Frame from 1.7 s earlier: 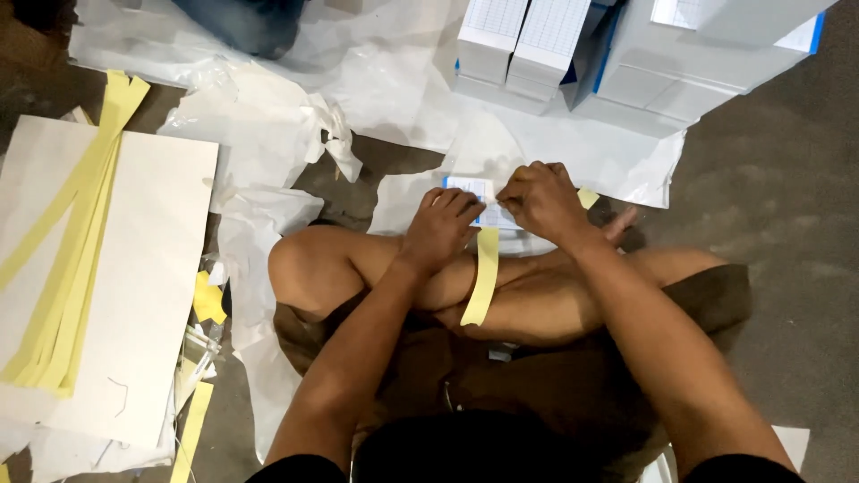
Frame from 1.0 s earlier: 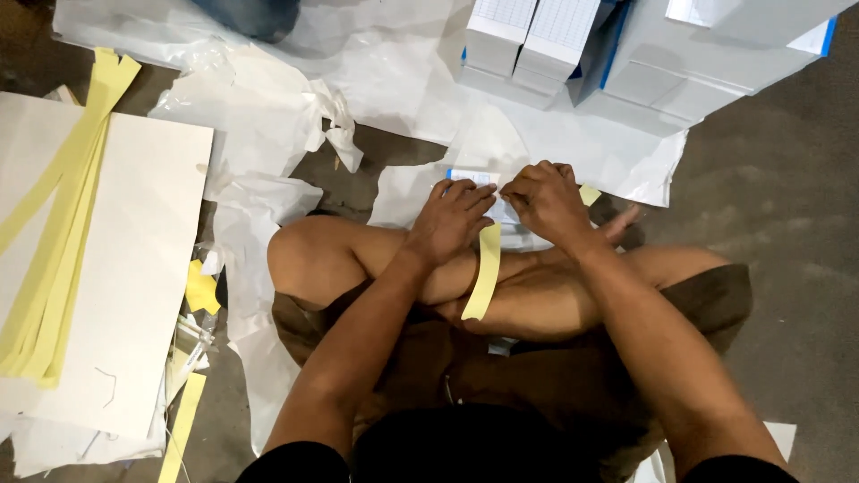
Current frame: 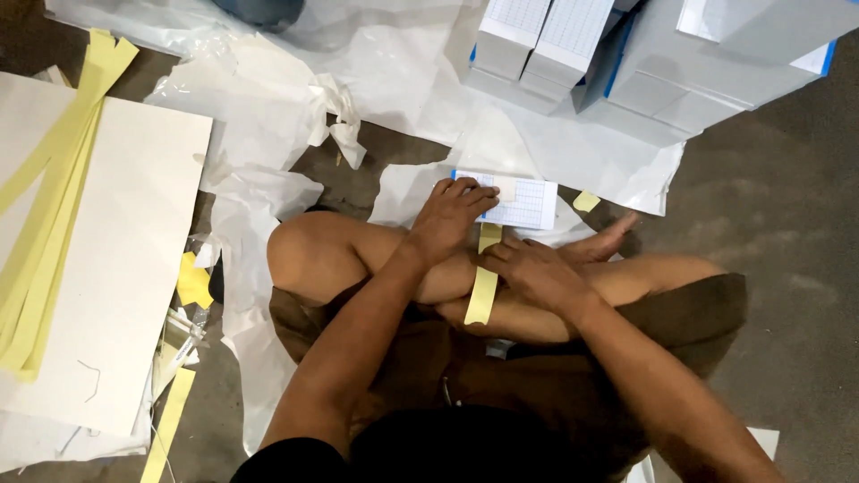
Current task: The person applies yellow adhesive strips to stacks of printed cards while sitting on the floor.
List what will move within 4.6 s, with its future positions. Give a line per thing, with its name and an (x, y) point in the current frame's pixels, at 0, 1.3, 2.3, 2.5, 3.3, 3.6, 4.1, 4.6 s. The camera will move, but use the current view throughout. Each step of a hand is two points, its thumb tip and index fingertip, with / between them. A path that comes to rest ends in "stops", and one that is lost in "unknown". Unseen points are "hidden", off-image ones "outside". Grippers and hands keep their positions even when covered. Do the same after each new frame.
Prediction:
yellow paper strip: (485, 275) (508, 205) (489, 211) (501, 209) (489, 220) (488, 224) (486, 229) (484, 235)
left hand: (473, 218)/(495, 200) (503, 210)/(506, 198) (485, 206)/(479, 201) (489, 207)/(488, 199) (482, 223)/(481, 220) (481, 228)/(480, 225) stops
right hand: (502, 279)/(486, 262) (513, 205)/(518, 193) (589, 186)/(617, 156) (600, 192)/(596, 165) (497, 223)/(498, 215) (498, 228)/(497, 221) (493, 237)/(492, 229) (489, 235)/(488, 225)

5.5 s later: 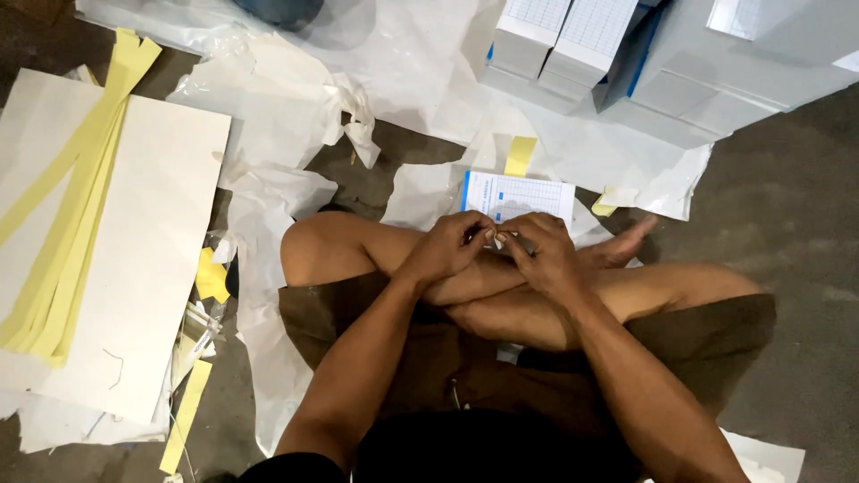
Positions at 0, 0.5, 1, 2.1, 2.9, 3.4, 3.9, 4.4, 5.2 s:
left hand: (490, 233)/(493, 230) (492, 234)/(494, 231) (492, 235)/(493, 227) (493, 232)/(494, 229) (493, 231)/(495, 238) (491, 222)/(493, 227) (496, 215)/(495, 205) (504, 227)/(504, 222) (498, 252)/(511, 226)
right hand: (501, 238)/(500, 229) (503, 239)/(505, 231) (503, 240)/(505, 230) (505, 239)/(505, 229) (513, 243)/(500, 227) (518, 254)/(505, 240) (518, 271)/(511, 257) (524, 263)/(515, 245) (519, 259)/(514, 246)

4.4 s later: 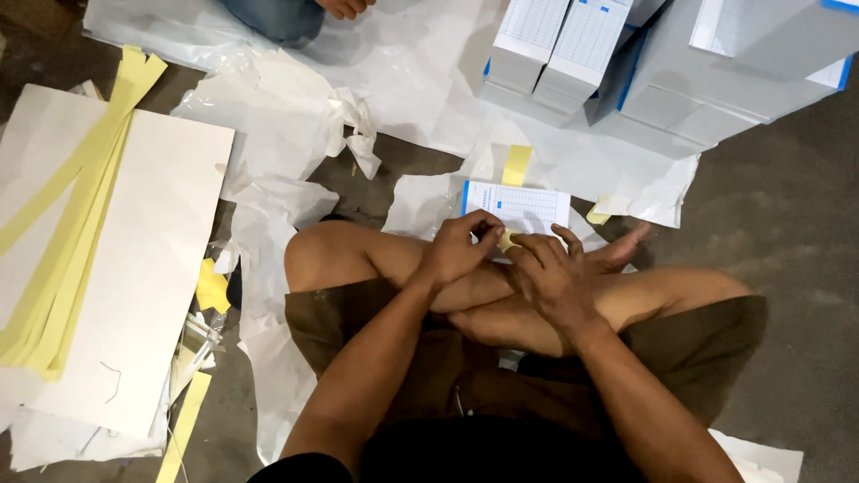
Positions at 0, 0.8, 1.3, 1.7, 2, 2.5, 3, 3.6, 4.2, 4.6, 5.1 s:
yellow paper strip: (507, 240) (508, 240) (508, 251) (508, 246) (511, 244) (508, 235) (514, 165) (508, 220) stops
left hand: (501, 231)/(500, 227) (495, 256)/(507, 231) (492, 249)/(501, 241) (494, 252)/(504, 237) (494, 245)/(499, 239) (501, 234)/(497, 229) (501, 236)/(500, 231) (497, 231)/(497, 224) (497, 228)/(501, 215) (501, 259)/(506, 204) (505, 236)/(505, 214)
right hand: (521, 266)/(511, 248) (515, 262)/(511, 248) (533, 265)/(528, 223) (522, 258)/(521, 245) (526, 252)/(521, 241) (518, 235)/(520, 224) (523, 160)/(532, 128) (513, 214)/(511, 209) (514, 237)/(512, 216) (515, 229)/(516, 217) (518, 226)/(518, 212)

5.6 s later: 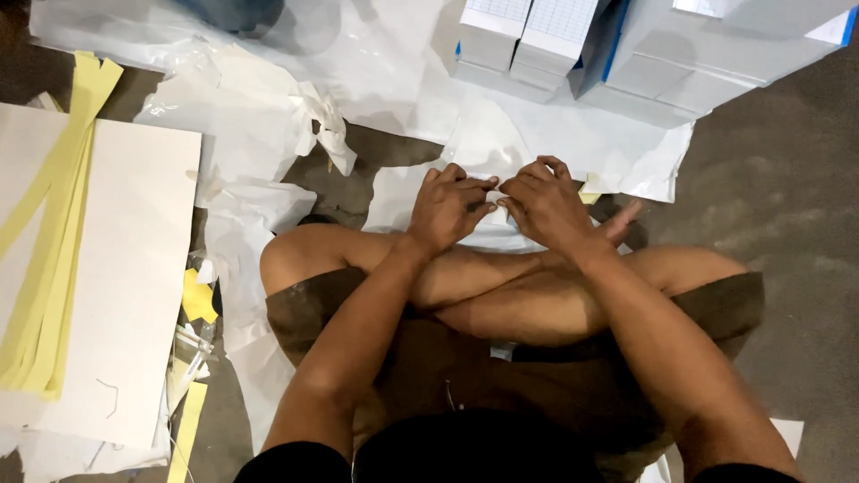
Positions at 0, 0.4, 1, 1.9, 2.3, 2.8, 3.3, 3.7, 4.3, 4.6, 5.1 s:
left hand: (495, 212)/(485, 206) (494, 209)/(483, 203) (480, 232)/(481, 196) (495, 214)/(493, 179) (492, 216)/(487, 198) (491, 215)/(490, 194) (493, 210)/(491, 186) (488, 198)/(487, 185) (491, 198)/(481, 170) (489, 198)/(482, 144) (486, 192)/(486, 160)
right hand: (505, 203)/(504, 192) (505, 206)/(505, 194) (502, 209)/(504, 196) (503, 202)/(506, 194) (502, 200)/(506, 193) (502, 200)/(504, 190) (503, 201)/(505, 192) (500, 200)/(503, 190) (496, 199)/(505, 180) (497, 197)/(514, 155) (500, 188)/(503, 159)

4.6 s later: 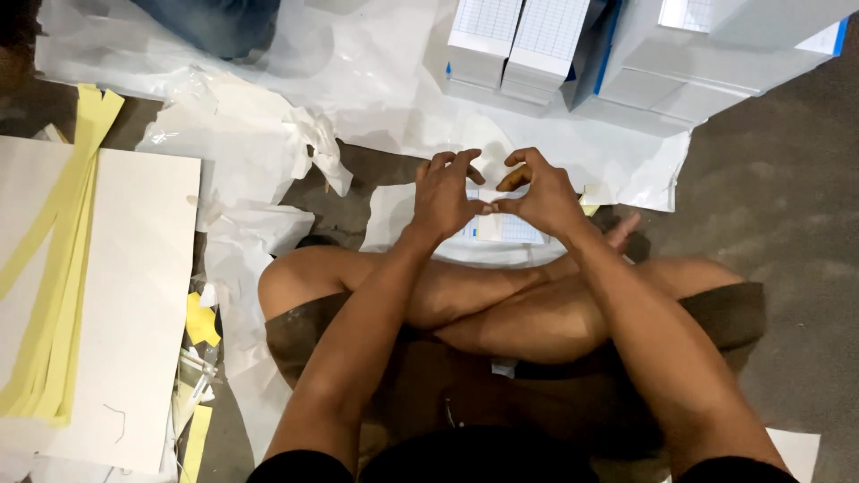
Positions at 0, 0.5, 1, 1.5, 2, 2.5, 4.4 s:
crumpled white paper scrap: (325, 152) (325, 152) (325, 152) (325, 152) (325, 152) (325, 152) (453, 348)
left hand: (487, 209)/(478, 155) (485, 203)/(484, 170) (448, 212)/(441, 184) (242, 360)/(231, 350) (262, 344)/(237, 331) (316, 188)/(294, 150) (393, 286)/(432, 225)
right hand: (495, 207)/(511, 165) (498, 198)/(500, 169) (588, 151)/(527, 129) (592, 214)/(492, 197) (502, 223)/(485, 207) (333, 195)/(350, 140) outside/(450, 443)

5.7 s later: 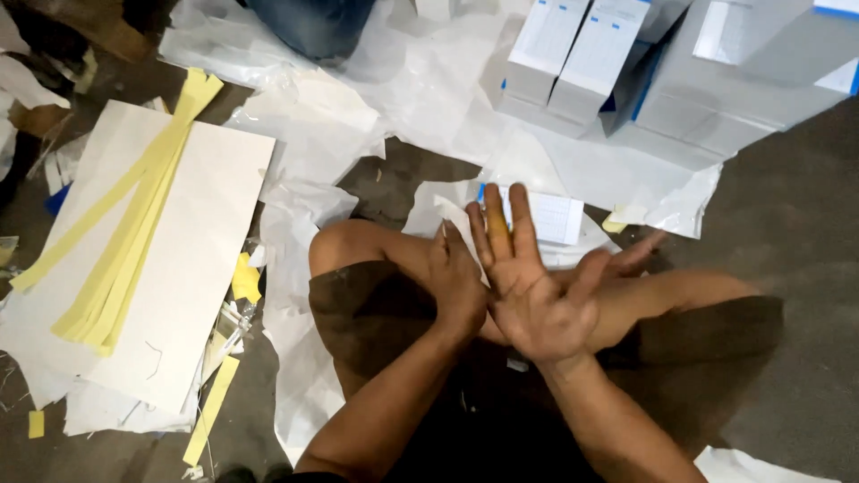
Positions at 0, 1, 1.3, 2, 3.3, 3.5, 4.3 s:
crumpled white paper scrap: (463, 235) (499, 272) (512, 265) (509, 269) (516, 349) (422, 345) (453, 326)
left hand: (460, 230)/(481, 224) (482, 224)/(517, 232) (516, 255)/(530, 249) (493, 270)/(517, 248) (515, 353)/(521, 306) (464, 372)/(464, 335) (437, 336)/(465, 300)
right hand: (613, 254)/(507, 186) (614, 397)/(592, 232) (661, 365)/(646, 211) (654, 325)/(605, 204) (559, 349)/(568, 266) (464, 396)/(458, 325) (535, 340)/(502, 223)

